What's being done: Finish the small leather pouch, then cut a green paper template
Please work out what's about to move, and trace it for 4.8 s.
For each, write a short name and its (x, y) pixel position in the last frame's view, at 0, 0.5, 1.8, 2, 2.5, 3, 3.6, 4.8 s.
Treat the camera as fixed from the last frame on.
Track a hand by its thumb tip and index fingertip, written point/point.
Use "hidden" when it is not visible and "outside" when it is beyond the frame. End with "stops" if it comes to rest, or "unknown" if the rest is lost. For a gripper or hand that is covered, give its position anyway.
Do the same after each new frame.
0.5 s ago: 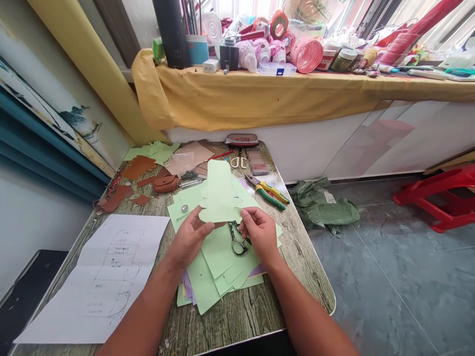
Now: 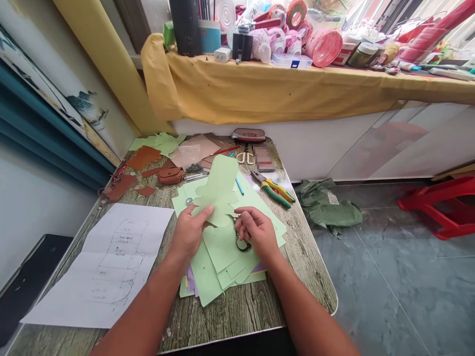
green paper template: (218, 192) (234, 205) (208, 190) (210, 188) (210, 191) (214, 195) (219, 198) (221, 199)
black-handled metal scissors: (237, 228) (237, 228) (238, 222) (241, 228) (243, 263) (236, 260) (238, 258) (239, 256)
left hand: (216, 204)/(212, 202) (226, 211)/(224, 211) (201, 198)/(200, 194) (201, 197)/(199, 202) (195, 194)/(196, 201) (201, 197)/(197, 207) (207, 199)/(201, 212) (207, 199)/(206, 212)
right hand: (241, 211)/(235, 214) (244, 208)/(245, 224) (248, 242)/(240, 225) (244, 245)/(240, 223) (249, 291)/(240, 256) (238, 286)/(231, 250) (240, 281)/(232, 248) (241, 279)/(233, 247)

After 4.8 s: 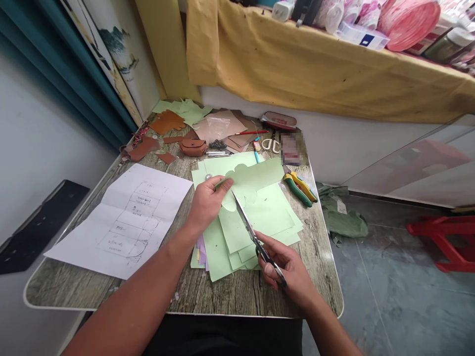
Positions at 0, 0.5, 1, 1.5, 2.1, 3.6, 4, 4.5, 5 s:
green paper template: (249, 181) (249, 181) (249, 181) (247, 172) stops

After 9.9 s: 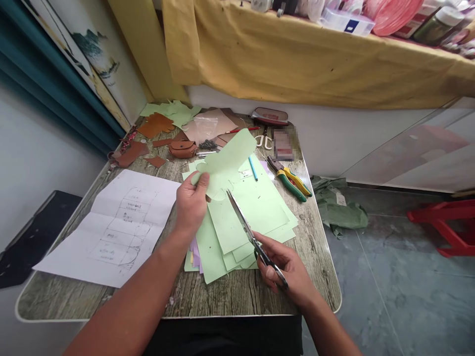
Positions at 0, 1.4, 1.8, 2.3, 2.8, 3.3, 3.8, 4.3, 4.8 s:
green paper template: (224, 164) (242, 172) (250, 179) (253, 182) (251, 180) (248, 177) (241, 174) (241, 173) (237, 173)
black-handled metal scissors: (255, 242) (266, 241) stops
left hand: (209, 172)/(207, 186) (239, 194)/(229, 191) (243, 199)/(234, 193) (245, 200)/(235, 195) (244, 199)/(234, 191) (246, 200)/(237, 197) (246, 199)/(238, 203) (245, 200)/(237, 205) (242, 198)/(234, 203)
right hand: (264, 271)/(251, 233) (250, 208)/(249, 216) (248, 211)/(250, 220) (248, 209)/(250, 217) (248, 207)/(251, 215) (250, 203)/(252, 210) (248, 204)/(250, 209) (248, 204)/(249, 210) (256, 198)/(257, 205)

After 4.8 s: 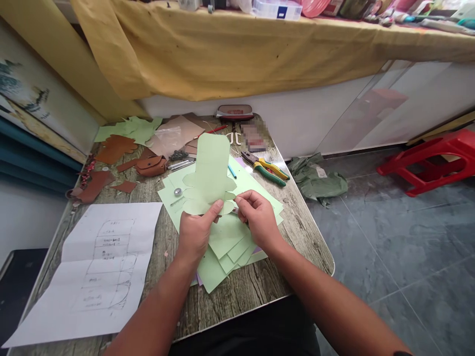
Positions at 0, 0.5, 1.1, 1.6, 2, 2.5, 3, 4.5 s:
green paper template: (211, 178) (219, 179) (252, 207) (238, 217) (241, 251) (237, 227) (223, 224) (209, 228)
black-handled metal scissors: (251, 236) (251, 236) (251, 236) (251, 236) (251, 236) (251, 236) (251, 236) (246, 221)
left hand: (221, 201)/(216, 207) (227, 204)/(219, 214) (240, 216)/(234, 221) (215, 197)/(216, 202) (235, 222)/(231, 209) (220, 205)/(226, 199) (219, 202)/(222, 198) (221, 210)/(215, 207)
right hand: (234, 197)/(238, 203) (263, 190)/(269, 204) (267, 190)/(268, 198) (256, 228)/(261, 239) (256, 224)/(251, 222) (251, 209)/(254, 214) (248, 210)/(247, 214) (260, 232)/(249, 218)

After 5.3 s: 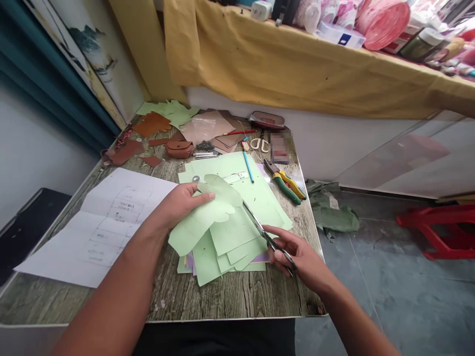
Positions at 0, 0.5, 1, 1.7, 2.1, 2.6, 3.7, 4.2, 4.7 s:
green paper template: (204, 212) (201, 209) (217, 224) (234, 212) (236, 188) (208, 181) (184, 174) stops
black-handled metal scissors: (266, 237) (267, 248) (270, 211) (267, 203) (272, 191) (264, 207) (242, 228) (236, 223) (238, 222)
left hand: (218, 198)/(214, 196) (213, 192)/(211, 192) (233, 210)/(231, 201) (233, 184)/(238, 187) (249, 208)/(251, 214) (230, 185)/(229, 194) (207, 171)/(207, 183) (205, 171)/(211, 183) (206, 171)/(211, 183)
right hand: (271, 249)/(260, 226) (281, 280)/(263, 243) (274, 224)/(265, 204) (258, 208)/(261, 188) (262, 193)/(270, 177) (264, 219)/(262, 197) (242, 252)/(235, 219) (237, 245)/(231, 214) (236, 243)/(232, 214)

